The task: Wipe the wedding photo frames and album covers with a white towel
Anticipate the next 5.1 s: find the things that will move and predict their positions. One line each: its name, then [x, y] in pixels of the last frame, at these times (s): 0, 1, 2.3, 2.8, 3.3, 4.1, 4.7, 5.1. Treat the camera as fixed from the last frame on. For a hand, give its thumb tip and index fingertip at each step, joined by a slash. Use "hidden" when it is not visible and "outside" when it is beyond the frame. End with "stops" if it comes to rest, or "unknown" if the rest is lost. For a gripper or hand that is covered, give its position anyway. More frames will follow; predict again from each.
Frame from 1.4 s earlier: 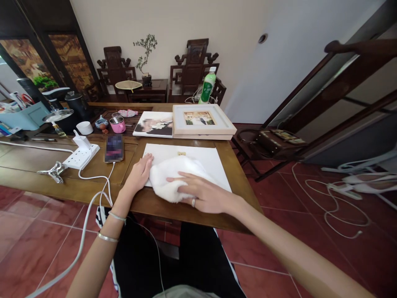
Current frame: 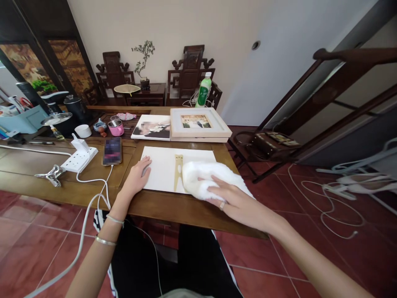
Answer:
white towel: [210, 179] [211, 178] [184, 155] [167, 175] [179, 150] [207, 155] [209, 160] [209, 157]
left hand: [151, 168]/[154, 161] [150, 168]/[154, 162] [151, 168]/[154, 161] [144, 159]/[147, 150] [151, 167]/[153, 161] stops
right hand: [208, 196]/[202, 194] [210, 192]/[203, 185] [176, 170]/[168, 170] [163, 197]/[154, 199] [164, 158]/[161, 156] [198, 162]/[195, 159] [205, 168]/[200, 166] [202, 163]/[199, 160]

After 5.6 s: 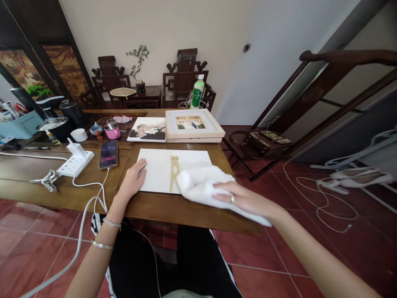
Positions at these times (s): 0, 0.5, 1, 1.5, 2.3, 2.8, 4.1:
white towel: [208, 184] [194, 158] [183, 177] [178, 161] [174, 154] [173, 172] [164, 152]
right hand: [211, 195]/[205, 190] [181, 164]/[177, 163] [181, 188]/[175, 190] [166, 177]/[162, 176] [158, 165]/[155, 163] [167, 190]/[161, 190] [149, 150]/[147, 151]

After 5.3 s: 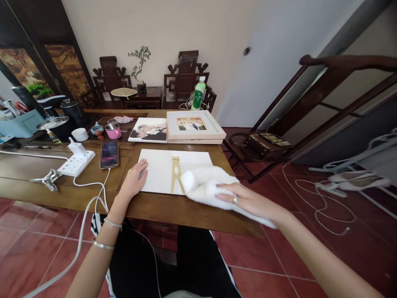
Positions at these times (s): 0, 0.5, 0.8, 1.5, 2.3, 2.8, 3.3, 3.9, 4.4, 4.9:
white towel: [211, 185] [170, 154] [190, 175] [214, 173] [182, 175] [244, 175] [229, 168] [215, 187] stops
dark wedding photo plaque with white back: [176, 172] [176, 172] [176, 172] [176, 172] [168, 174] [207, 138] [169, 189] [148, 180] [142, 178] [136, 166]
light wedding portrait plaque: [149, 130] [149, 130] [149, 130] [149, 130] [149, 130] [149, 130] [149, 130] [149, 130] [148, 130] [143, 124]
left hand: [148, 170]/[151, 164] [141, 168]/[143, 157] [139, 169]/[138, 160] unknown
right hand: [213, 194]/[207, 190] [154, 162]/[152, 161] [191, 185]/[187, 190] [208, 180]/[208, 187] [175, 201]/[170, 198] [226, 143]/[231, 138] [221, 150]/[219, 149] [190, 168]/[186, 169] [157, 143]/[158, 137] [154, 129]/[154, 128]

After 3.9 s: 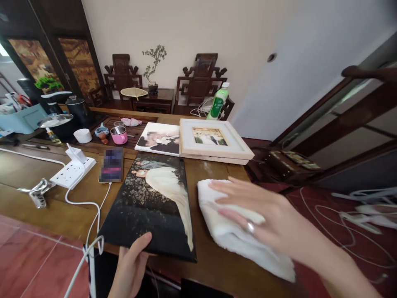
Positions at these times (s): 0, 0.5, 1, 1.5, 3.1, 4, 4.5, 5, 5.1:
dark wedding photo plaque with white back: [154, 203] [148, 199] [142, 185] [144, 154] [155, 154] hidden hidden hidden hidden
light wedding portrait plaque: [159, 139] [158, 138] [153, 131] [150, 128] [159, 134] [166, 132] stops
light wooden wedding photo frame: [211, 137] [211, 137] [211, 137] [211, 137] [211, 137] [210, 136] [214, 134] [240, 115] [247, 118]
left hand: [149, 231]/[137, 213] [141, 224]/[131, 209] [138, 205]/[128, 188] [142, 167]/[136, 165] [160, 143]/[155, 147] [161, 143]/[160, 149] [193, 138]/[180, 137] [203, 126]/[195, 126] [203, 127]/[198, 126]
right hand: [219, 209]/[211, 206] [167, 154]/[169, 147] [166, 139]/[166, 137] [168, 129]/[165, 130] [172, 146]/[168, 144] [237, 143]/[238, 147] [240, 142]/[244, 144] [286, 128]/[283, 134] [315, 132]/[303, 139]

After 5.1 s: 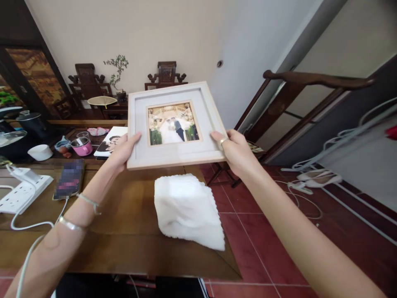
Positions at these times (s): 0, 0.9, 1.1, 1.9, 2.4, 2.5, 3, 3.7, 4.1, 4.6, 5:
white towel: [188, 209] [193, 213] [191, 213] [198, 196] [204, 212] [202, 212] [199, 210] [181, 190] [179, 170] [178, 167] [178, 167]
light wooden wedding photo frame: [173, 124] [94, 201] [93, 205] [82, 233] [125, 223] [126, 222] [127, 223] [146, 202] stops
left hand: [140, 135]/[141, 134] [44, 231]/[50, 223] [45, 239]/[48, 230] [26, 266]/[30, 258] [87, 240]/[89, 228] [87, 238]/[89, 226] [88, 238]/[91, 226] [115, 205]/[112, 206] [112, 204]/[119, 183] [113, 205]/[128, 190] [120, 200]/[127, 186]
right hand: [215, 130]/[214, 136] [209, 219]/[209, 228] [208, 209]/[219, 219] [208, 214]/[208, 197] [212, 206]/[241, 196] [208, 206]/[234, 196] [198, 210]/[201, 196] [188, 219]/[173, 217] [186, 194]/[172, 184] [177, 184]/[162, 177] [175, 184]/[162, 177]

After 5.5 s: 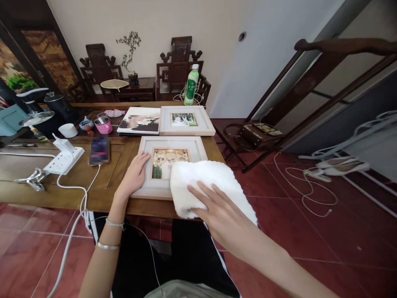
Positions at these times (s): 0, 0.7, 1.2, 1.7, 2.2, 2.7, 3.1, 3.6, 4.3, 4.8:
white towel: [208, 189] [200, 158] [198, 156] [200, 162] [199, 158] [200, 161] [196, 173] [194, 144] [186, 151] [184, 163]
right hand: [213, 216]/[189, 210] [199, 176]/[182, 170] [196, 173]/[180, 164] [195, 180]/[181, 174] [197, 176]/[182, 168] [195, 180]/[181, 173] [196, 193]/[175, 186] [187, 158]/[177, 152] [188, 168]/[170, 160] [191, 180]/[166, 177]

